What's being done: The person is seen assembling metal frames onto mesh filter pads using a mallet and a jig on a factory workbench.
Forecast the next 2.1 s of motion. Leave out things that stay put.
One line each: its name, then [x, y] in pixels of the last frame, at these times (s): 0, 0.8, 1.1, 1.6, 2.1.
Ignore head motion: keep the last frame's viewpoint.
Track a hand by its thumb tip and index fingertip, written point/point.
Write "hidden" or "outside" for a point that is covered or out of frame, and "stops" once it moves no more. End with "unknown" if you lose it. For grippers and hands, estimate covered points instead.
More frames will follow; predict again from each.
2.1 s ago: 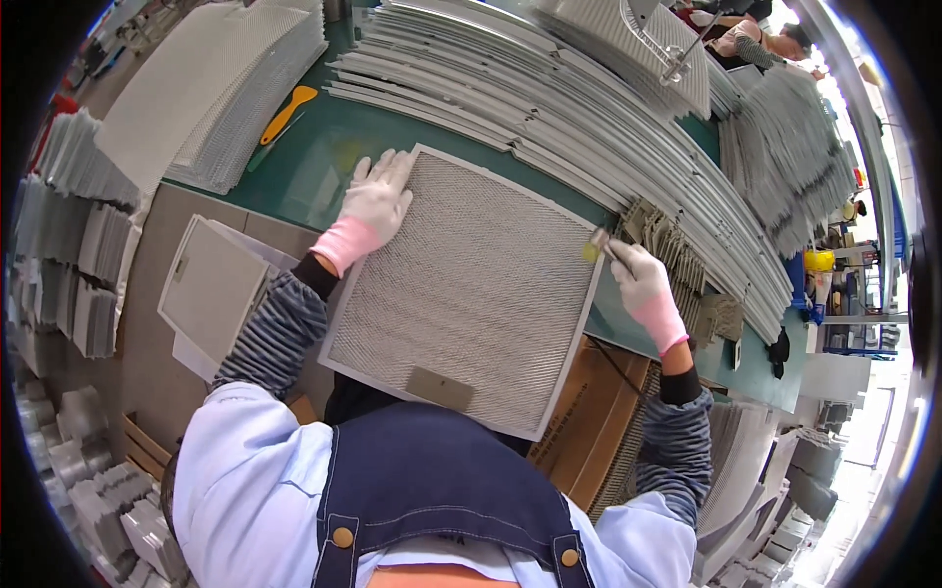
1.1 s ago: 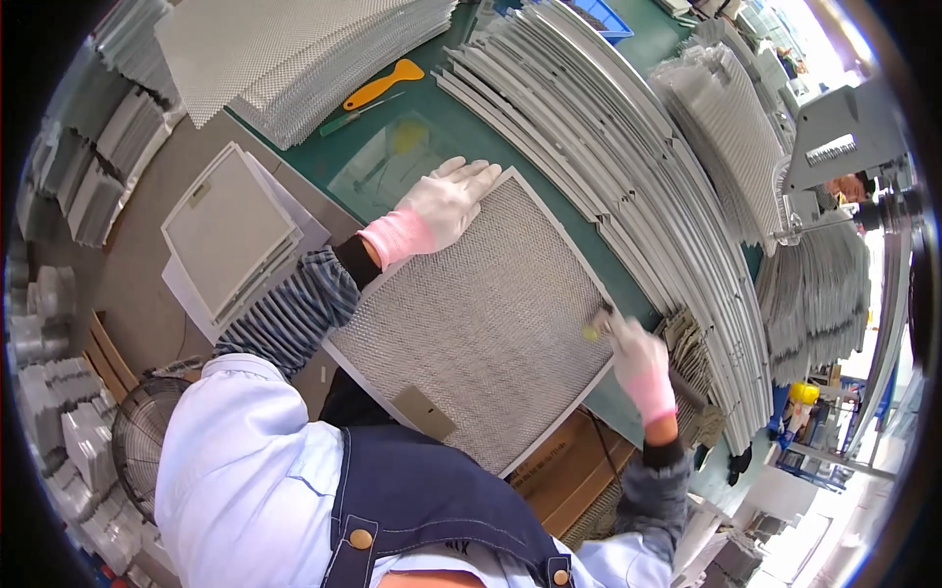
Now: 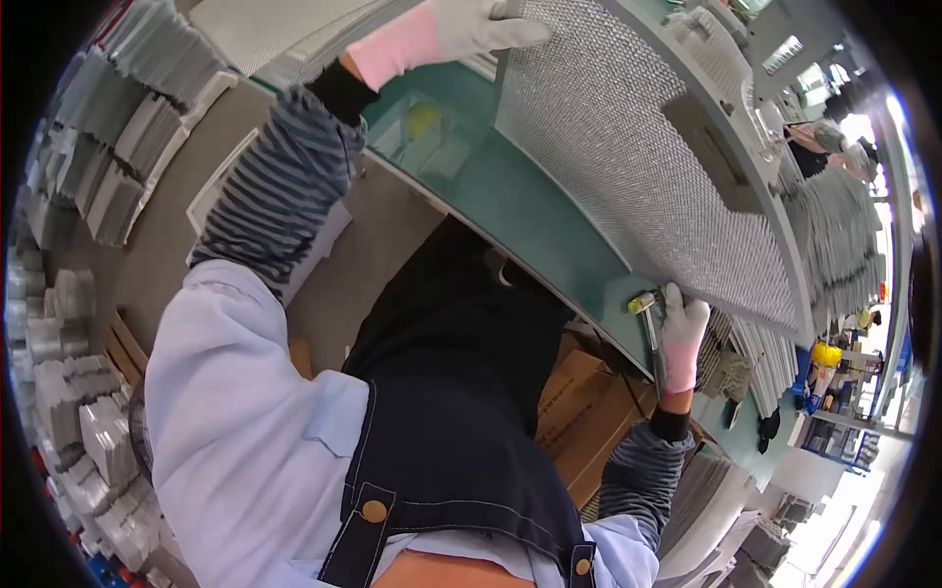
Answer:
framed mesh filter panel: [640, 169] [707, 219] [479, 68] [228, 219] [212, 214]
small yellow-tipped mallet: [652, 338] [651, 340] [640, 348] [662, 326] [674, 331]
left hand: [517, 38]/[507, 40] [618, 174]/[620, 135] [182, 141]/[190, 121] [196, 286]/[200, 284] [163, 38]/[166, 27]
right hand: [667, 289]/[667, 281] [646, 277]/[641, 257] [624, 313]/[635, 291] [660, 311]/[663, 294] [666, 312]/[669, 303]

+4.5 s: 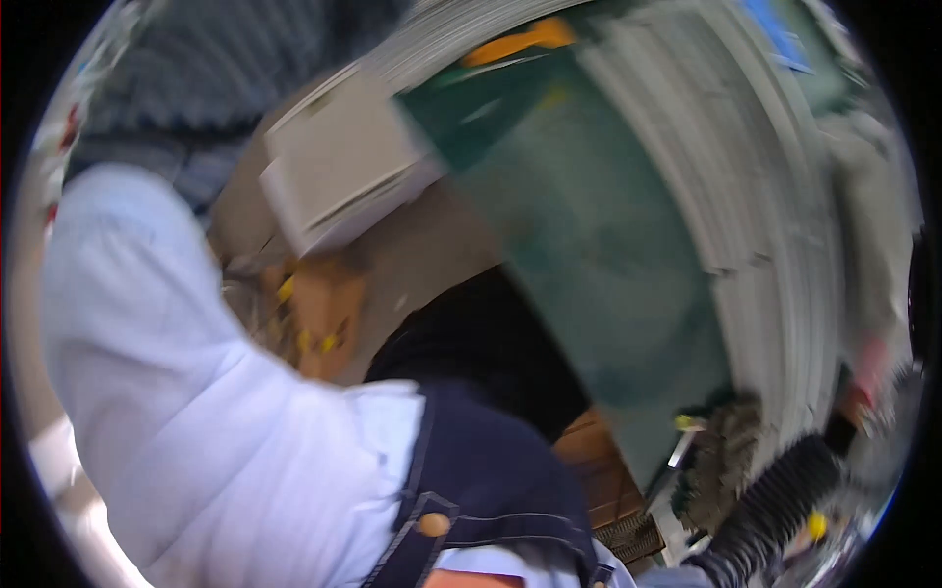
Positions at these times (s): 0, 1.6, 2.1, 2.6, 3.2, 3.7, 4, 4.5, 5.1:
notched mesh sheet bundle: hidden hidden [641, 346] [607, 319] [586, 323] [597, 334] [593, 283] [579, 267] [586, 325]
single shiny mesh sheet: hidden hidden hidden hidden hidden hidden outside outside [584, 353]
left hand: [416, 41]/outside [101, 136]/[94, 154] [633, 143]/[641, 135] [641, 169]/[658, 160] [623, 129]/[647, 137] [601, 147]/[630, 146] [609, 116]/[625, 109] [568, 88]/[597, 80] [622, 110]/[635, 127]
right hand: [855, 287]/[868, 258] [904, 302]/[905, 281] [804, 276]/[804, 225] [705, 471]/[729, 436] [657, 407]/[672, 375] [660, 400]/[666, 370] outside outside [668, 411]/[690, 383]

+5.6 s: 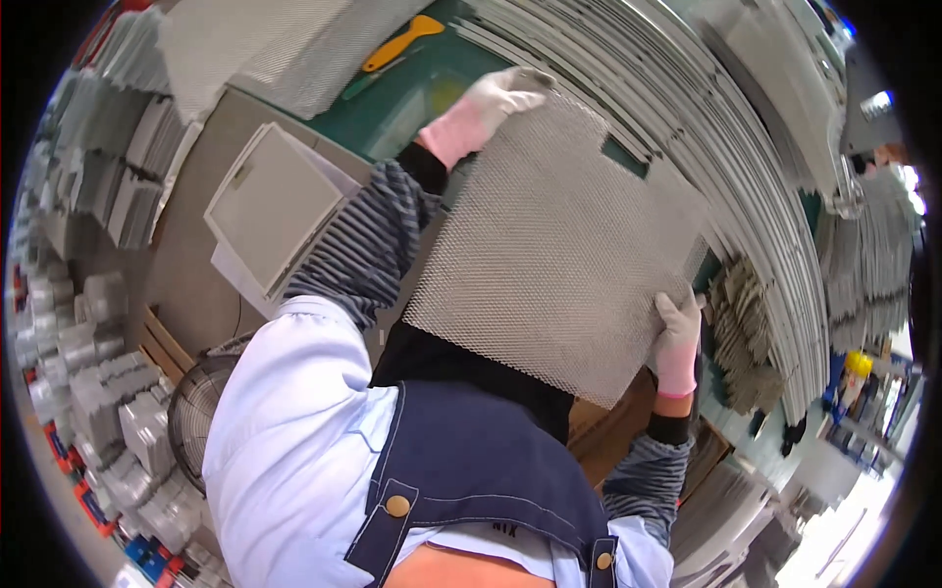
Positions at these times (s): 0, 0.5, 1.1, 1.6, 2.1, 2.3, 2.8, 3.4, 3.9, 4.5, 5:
notched mesh sheet bundle: [552, 250] [559, 203] [579, 295] [583, 233] [541, 384] [542, 355] [572, 356] [554, 330] [527, 321] [532, 325] [536, 323]
olive latch plate: hidden hidden hidden hidden hidden hidden hidden [733, 244] [606, 217] [606, 227] [596, 240]
left hand: [541, 98]/[552, 86] outside [448, 102]/[456, 70] [472, 4]/outside [514, 230]/[528, 191] [503, 192]/[510, 88] [605, 283]/[608, 267] [599, 276]/[645, 234] [587, 265]/[626, 253] [568, 222]/[562, 210] [568, 208]/[574, 202]
right hand: [664, 291]/[670, 274] [630, 313]/[634, 289] [628, 396]/[635, 361] [650, 351]/[656, 318] [668, 386]/[665, 361] [680, 344]/[675, 329] [767, 343]/[779, 318] [733, 267]/[737, 241] [622, 228]/[608, 205] [623, 236]/[608, 213] [614, 244]/[593, 225]

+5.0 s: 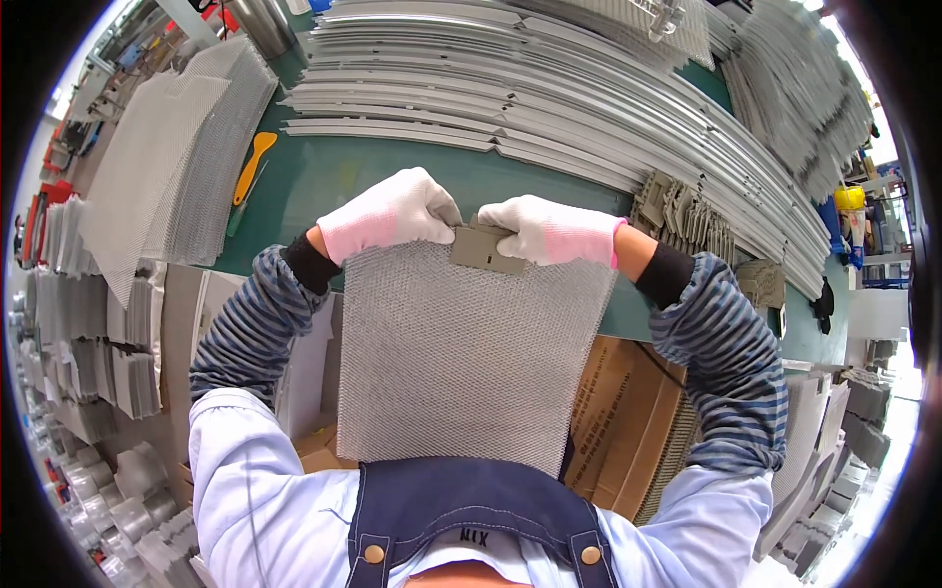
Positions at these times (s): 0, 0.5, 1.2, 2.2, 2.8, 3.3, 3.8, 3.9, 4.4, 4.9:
notched mesh sheet bundle: [464, 353] [448, 354] [461, 355] [467, 330] [478, 353] [481, 382] [477, 402] [487, 427] [400, 461] [389, 472]
olive latch plate: [487, 248] [481, 251] [470, 230] [467, 232] [530, 247] [560, 279] [593, 331] [615, 367] [513, 420] [482, 454]
aluminium frame strip: hidden hidden hidden [698, 109] [707, 70] [704, 92] [637, 120] [617, 135] [292, 289] [332, 293]
left hand: [441, 235]/[450, 225] [451, 229]/[458, 216] [405, 244]/[394, 177] [346, 210]/[361, 195] [363, 222]/[383, 180] [375, 233]/[404, 195] [418, 271]/[445, 225] [396, 309]/[423, 237] [299, 352]/[310, 287] [285, 358]/[306, 303]
right hand: [507, 243]/[483, 235] [503, 283]/[501, 242] [463, 251]/[480, 217] [749, 169]/[748, 165] [845, 243]/[850, 221] [909, 316]/[907, 292] [878, 338]/[847, 292] [894, 374]/[854, 294] [355, 343]/[344, 285] [359, 340]/[368, 294]

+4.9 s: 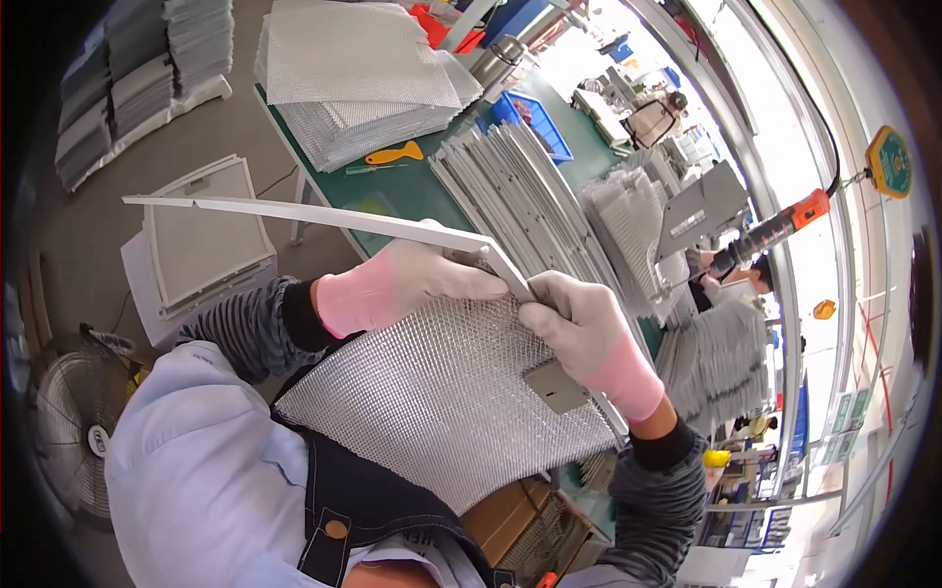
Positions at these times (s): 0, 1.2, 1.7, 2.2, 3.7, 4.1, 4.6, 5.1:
notched mesh sheet bundle: [449, 397] [483, 403] [499, 422] [502, 441] [452, 392] [451, 394] [447, 381] [443, 393]
olive latch plate: [556, 387] [541, 378] [533, 392] [520, 400] [547, 378] [548, 392] [536, 372] [515, 351]
aluminium frame strip: [518, 287] [523, 328] [542, 363] [544, 385] [537, 306] [541, 321] [530, 316] [509, 315]
left hand: [496, 289]/[507, 279] [425, 256]/[445, 233] [428, 235]/[435, 219] [410, 205]/[438, 205] [442, 263]/[443, 239] [492, 290]/[479, 270] [462, 286]/[453, 289] [307, 383]/[323, 374]
right hand: [523, 313]/[522, 301] [561, 387]/[555, 383] [572, 426]/[566, 426] [586, 458]/[574, 437] [553, 351]/[551, 346] [559, 367]/[555, 357] [546, 349]/[543, 336] [514, 326]/[508, 328]

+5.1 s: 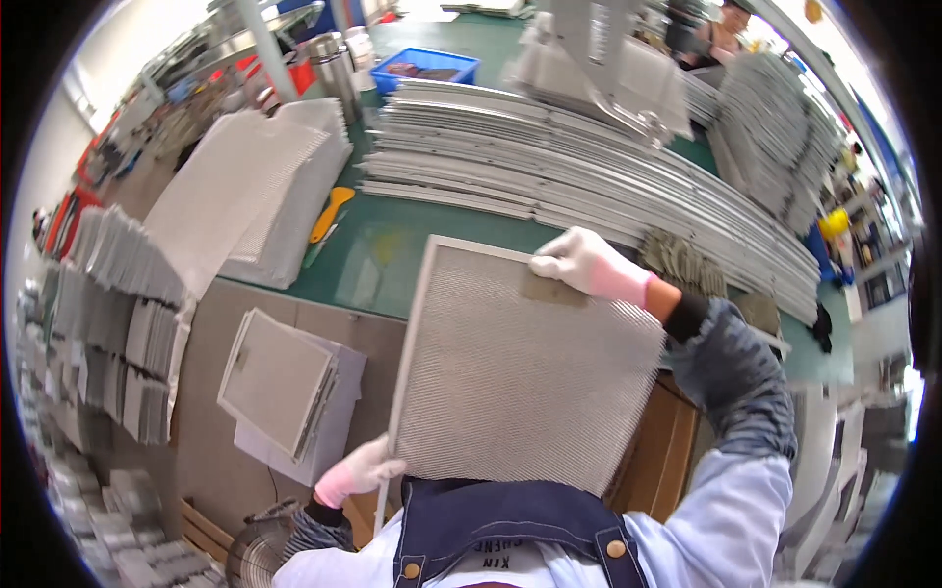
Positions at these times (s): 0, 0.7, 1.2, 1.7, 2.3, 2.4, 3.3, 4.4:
notched mesh sheet bundle: [518, 375] [530, 383] [484, 352] [466, 138] [519, 393] [523, 390] [510, 382] [504, 373]
olive latch plate: [555, 285] [541, 290] [480, 258] [228, 143] [374, 391] [385, 386] [379, 389] [403, 357]
aluminium frame strip: [523, 257] [553, 272] [483, 234] [203, 157] [359, 397] [368, 394] [366, 399] [388, 356]
left hand: [407, 448]/[417, 428] [414, 355]/[431, 352] [372, 410]/[375, 398] [439, 348]/[453, 325] [536, 299]/[521, 279] [568, 308]/[553, 289] [561, 306]/[530, 283] [399, 278]/[426, 264]
right hand: [530, 268]/[532, 269] [622, 365]/[608, 360] [584, 436]/[578, 432] [761, 182]/[699, 135] [623, 331]/[606, 327] [632, 337]/[621, 327] [627, 317]/[604, 304] [601, 304]/[591, 299]

